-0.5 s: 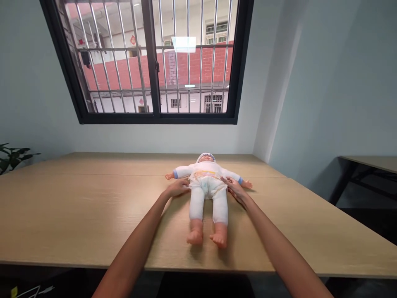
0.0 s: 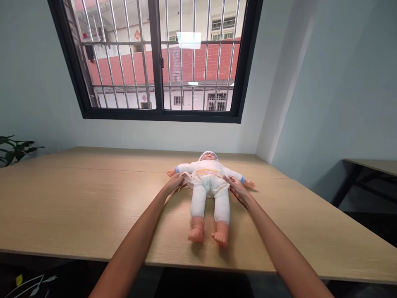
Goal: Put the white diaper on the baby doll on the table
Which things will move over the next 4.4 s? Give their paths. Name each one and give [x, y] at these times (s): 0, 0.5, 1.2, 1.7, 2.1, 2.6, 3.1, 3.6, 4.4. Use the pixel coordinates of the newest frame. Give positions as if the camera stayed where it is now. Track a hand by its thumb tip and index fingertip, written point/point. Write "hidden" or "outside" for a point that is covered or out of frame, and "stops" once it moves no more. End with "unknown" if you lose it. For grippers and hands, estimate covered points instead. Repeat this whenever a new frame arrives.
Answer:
left hand: [190, 178]/[188, 181] [185, 178]/[184, 173] [184, 176]/[182, 166] [189, 174]/[186, 165] [192, 172]/[190, 166] [201, 180]/[202, 173] [202, 180]/[204, 177] [202, 181]/[203, 178] [201, 179]/[204, 175]
right hand: [223, 178]/[223, 178] [215, 170]/[218, 170] [186, 180]/[191, 176] [188, 179]/[191, 176] [196, 173]/[194, 175] [206, 165]/[204, 170] [210, 169]/[208, 173] [212, 172]/[212, 176] [213, 171]/[212, 168]

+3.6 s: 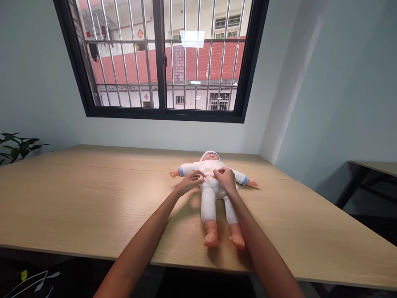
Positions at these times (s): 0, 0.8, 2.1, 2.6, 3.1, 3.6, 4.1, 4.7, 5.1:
right hand: [216, 172]/[216, 176] [217, 171]/[216, 168] [215, 171]/[210, 173] [215, 171]/[211, 173] [211, 172]/[208, 173] [206, 176]/[204, 174] stops

